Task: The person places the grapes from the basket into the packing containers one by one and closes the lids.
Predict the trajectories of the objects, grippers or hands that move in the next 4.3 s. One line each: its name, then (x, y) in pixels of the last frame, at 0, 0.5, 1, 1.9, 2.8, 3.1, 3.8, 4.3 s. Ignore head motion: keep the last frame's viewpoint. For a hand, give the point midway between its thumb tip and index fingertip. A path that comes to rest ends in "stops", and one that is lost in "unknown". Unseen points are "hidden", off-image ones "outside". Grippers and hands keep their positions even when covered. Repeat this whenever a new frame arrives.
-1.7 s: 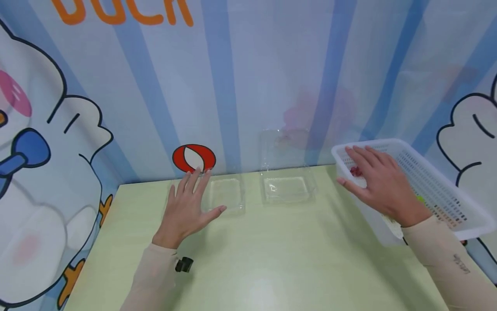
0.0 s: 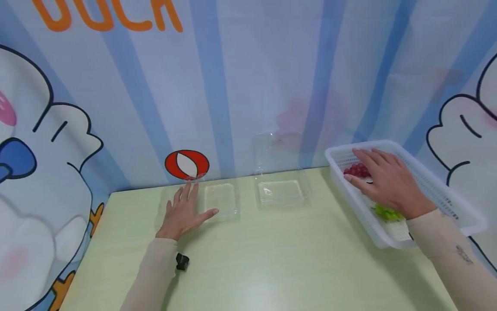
right hand: (342, 166) (349, 165) (354, 163) (359, 163) (366, 169) (369, 171) (370, 176) (369, 178)

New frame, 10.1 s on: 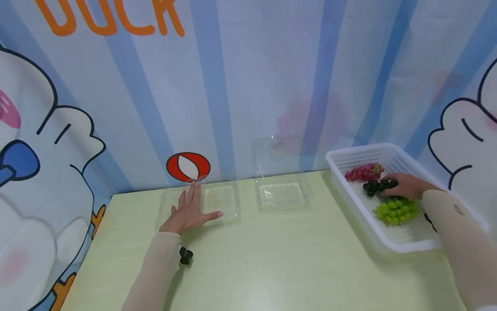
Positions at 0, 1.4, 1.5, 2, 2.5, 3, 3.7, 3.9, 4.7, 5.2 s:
bunch of black grapes: (381, 186) (385, 181) (386, 181) (386, 178) (387, 177) (385, 175) (379, 174) (378, 174) (370, 173) (366, 171)
right hand: (370, 185) (369, 179) (369, 178) (377, 178) (383, 175) (382, 173) (372, 172) (375, 169) (358, 169) (353, 168)

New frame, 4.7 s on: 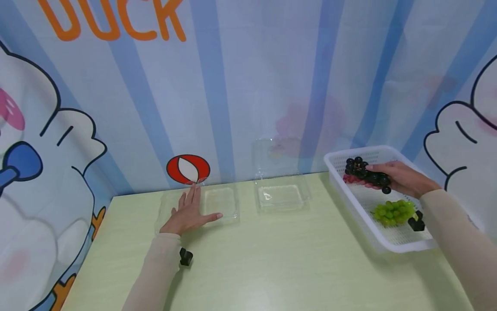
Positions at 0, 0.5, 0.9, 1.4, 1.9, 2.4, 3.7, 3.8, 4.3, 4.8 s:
bunch of black grapes: (367, 175) (363, 173) (357, 172) (352, 173) (341, 172) (334, 170) (320, 170) (318, 170) (311, 170) (299, 173)
right hand: (356, 171) (350, 169) (347, 168) (339, 168) (329, 167) (324, 167) (310, 167) (309, 166) (302, 166) (291, 170)

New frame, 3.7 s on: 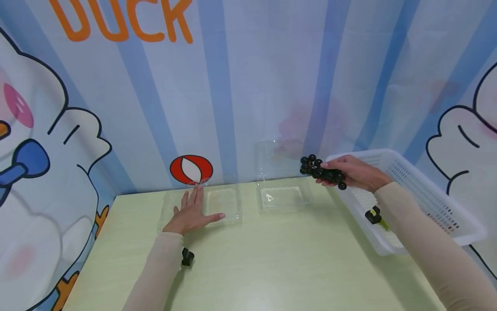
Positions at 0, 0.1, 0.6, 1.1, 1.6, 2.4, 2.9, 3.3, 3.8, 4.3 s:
bunch of black grapes: (322, 172) (321, 172) (313, 172) (301, 175) (294, 178) (281, 180) (272, 182) (261, 186) (255, 188) (247, 192)
right hand: (312, 168) (311, 168) (305, 168) (294, 172) (286, 174) (275, 177) (267, 179) (257, 182) (250, 184) (243, 187)

